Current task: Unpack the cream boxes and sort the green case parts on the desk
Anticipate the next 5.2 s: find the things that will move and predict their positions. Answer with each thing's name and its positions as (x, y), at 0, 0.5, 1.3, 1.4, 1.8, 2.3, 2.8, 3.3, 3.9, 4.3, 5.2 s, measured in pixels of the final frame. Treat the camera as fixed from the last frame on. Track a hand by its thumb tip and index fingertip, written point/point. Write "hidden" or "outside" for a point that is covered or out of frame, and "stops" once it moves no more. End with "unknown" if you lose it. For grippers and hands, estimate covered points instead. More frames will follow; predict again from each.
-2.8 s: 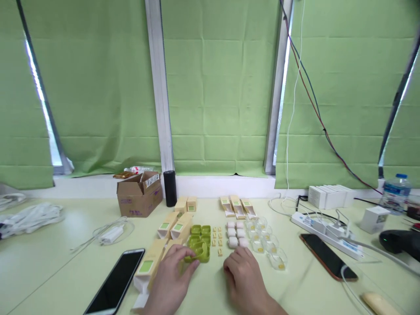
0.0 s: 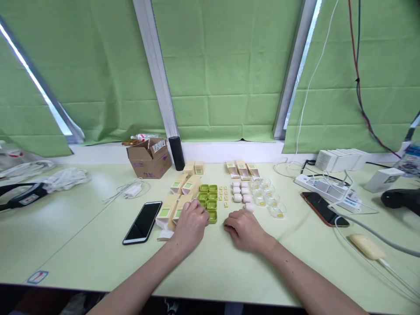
cream cardboard box with green label: (188, 169) (188, 169) (188, 169) (188, 169) (188, 169) (188, 169) (188, 169) (190, 169) (196, 167) (209, 157) (224, 196)
left hand: (208, 218)/(209, 224) (204, 212)/(205, 216) (190, 174)/(187, 168) (193, 174)/(190, 169) (194, 175)/(192, 171) unknown
right hand: (229, 226)/(231, 232) (231, 227)/(230, 231) (232, 226)/(232, 231) (232, 226)/(232, 231) (232, 225)/(235, 231) (233, 226)/(233, 230) (233, 226)/(232, 229) (232, 226)/(232, 229) (233, 226)/(231, 229) (233, 223)/(233, 227) (243, 205)/(237, 204)

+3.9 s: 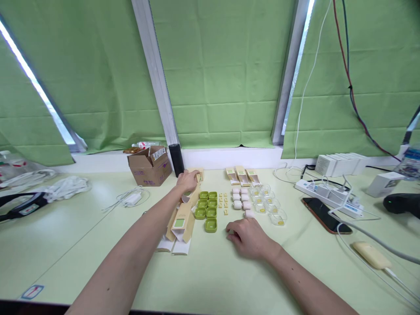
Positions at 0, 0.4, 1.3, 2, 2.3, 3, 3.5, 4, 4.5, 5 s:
cream cardboard box with green label: (196, 176) (207, 167) (219, 208) (240, 233) (239, 231) (240, 231) (239, 230) (225, 217) (223, 213) (222, 215)
left hand: (200, 178)/(198, 173) (207, 169)/(207, 163) (213, 205)/(220, 188) (238, 242)/(239, 221) (235, 249)/(238, 213) (233, 240)/(233, 210) (234, 237)/(233, 220) (222, 223)/(222, 209) (222, 219)/(226, 211) (222, 220)/(227, 212)
right hand: (233, 235)/(232, 238) (233, 232)/(233, 236) (242, 213)/(236, 212) (253, 203)/(248, 202) (252, 231)/(241, 213) (261, 217)/(252, 211) (258, 216)/(251, 212) (251, 214)/(246, 208) (233, 219)/(228, 199) (234, 221)/(228, 198)

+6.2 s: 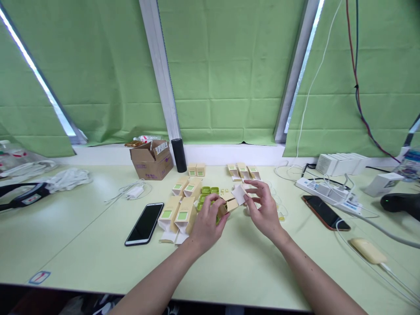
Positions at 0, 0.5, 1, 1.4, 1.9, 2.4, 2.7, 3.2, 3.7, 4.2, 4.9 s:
cream cardboard box with green label: (230, 202) (231, 204) (229, 204) (230, 204) (225, 201) (214, 194) (211, 191) (217, 195) (232, 195) (235, 190) (230, 191)
green case base with white insert: hidden (228, 204) (225, 203) (231, 203) (239, 202) (237, 212) (235, 223) stops
clear plastic case cover: hidden hidden hidden hidden (232, 203) (233, 218) (234, 229) stops
left hand: (226, 213)/(226, 202) (226, 215)/(226, 194) (221, 212)/(224, 193) (224, 212)/(234, 198) (219, 208)/(226, 193) (214, 202)/(207, 185) (208, 193)/(204, 181) (214, 194)/(219, 189) (224, 194)/(223, 186) (234, 204)/(230, 187) (225, 205)/(222, 188)
right hand: (247, 195)/(248, 184) (252, 204)/(237, 197) (237, 207)/(232, 207) (235, 206)/(234, 209) (244, 199)/(246, 203) (240, 205)/(242, 208) (238, 217)/(238, 219) (233, 208)/(231, 205) (239, 199)/(232, 196) (242, 193)/(237, 193) (237, 205)/(235, 190)

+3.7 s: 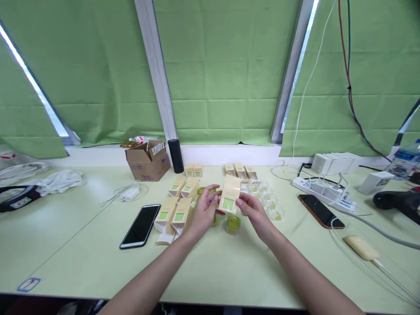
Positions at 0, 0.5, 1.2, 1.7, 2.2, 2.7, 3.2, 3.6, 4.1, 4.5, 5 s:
left hand: (221, 194)/(220, 187) (232, 205)/(227, 187) (222, 206)/(220, 189) (226, 210)/(223, 191) (226, 211)/(223, 193) (226, 213)/(224, 193) (228, 208)/(225, 190) (228, 209)/(225, 190) (230, 221)/(227, 189) (229, 206)/(228, 192) (227, 205)/(224, 191)
right hand: (236, 199)/(229, 197) (240, 194)/(235, 194) (234, 205)/(233, 190) (231, 206)/(231, 194) (231, 206)/(229, 199) (232, 205)/(229, 199) (235, 203)/(229, 199) (235, 204)/(229, 199) (240, 198)/(236, 205) (235, 200)/(230, 194) (238, 199)/(228, 200)

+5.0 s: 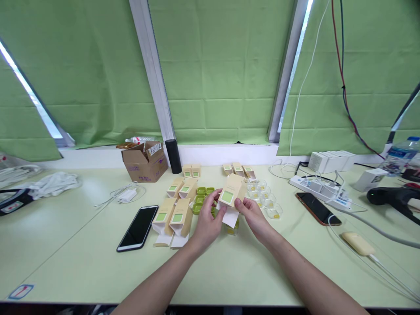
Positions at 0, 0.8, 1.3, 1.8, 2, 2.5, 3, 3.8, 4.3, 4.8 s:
cream cardboard box with green label: (232, 195) (238, 198) (233, 214) (236, 215) (234, 189) (214, 169) (217, 172) (220, 172) stops
green case base with white insert: (235, 227) (235, 227) (235, 227) (235, 227) (235, 227) (235, 227) (235, 227) (235, 227) (235, 222) (230, 198)
clear plastic case cover: (231, 231) (231, 231) (231, 231) (231, 231) (231, 231) (231, 231) (231, 231) (231, 231) (232, 230) (231, 196)
left hand: (225, 205)/(223, 190) (222, 201)/(221, 194) (216, 204)/(217, 206) (217, 207)/(219, 208) (219, 204)/(220, 203) (209, 169)/(206, 174) (214, 169)/(210, 169) (219, 176)/(217, 173) (227, 231)/(235, 219) (227, 199)/(223, 192)
right hand: (236, 199)/(227, 200) (239, 196)/(236, 195) (236, 206)/(235, 191) (238, 204)/(236, 192) (240, 202)/(239, 201) (241, 197)/(238, 199) (239, 202)/(235, 209) (247, 195)/(242, 201) (243, 194)/(240, 194) (231, 213)/(234, 193)

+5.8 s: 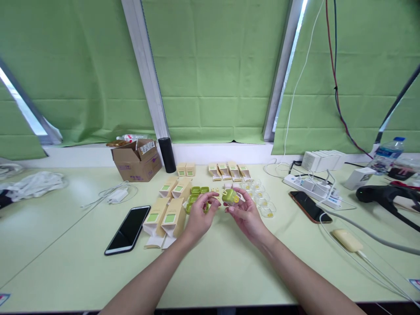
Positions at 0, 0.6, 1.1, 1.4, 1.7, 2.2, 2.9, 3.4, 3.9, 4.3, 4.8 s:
green case base with white insert: (230, 197) (225, 206) (224, 205) (221, 204) (219, 204) (205, 192) (208, 192) (209, 193) (212, 194) (214, 196) (222, 198)
clear plastic case cover: (232, 200) (231, 204) (231, 204) (228, 204) (228, 205) (231, 198) (257, 206) (256, 206) (253, 203) (255, 212) (255, 212)
left hand: (218, 200)/(219, 196) (218, 203)/(221, 202) (217, 202)/(218, 205) (217, 200)/(215, 202) (217, 199)/(212, 201) (203, 193)/(200, 192) (204, 195)/(201, 192) (205, 195)/(203, 192) (209, 197)/(208, 192) (212, 197)/(212, 193) (221, 202)/(220, 201)
right hand: (229, 209)/(234, 189) (226, 211)/(235, 189) (223, 213)/(233, 189) (221, 212)/(230, 191) (222, 211)/(227, 193) (232, 206)/(237, 192) (260, 210)/(257, 212) (261, 212)/(257, 213) (246, 207)/(242, 190) (213, 208)/(219, 190) (221, 208)/(224, 193)

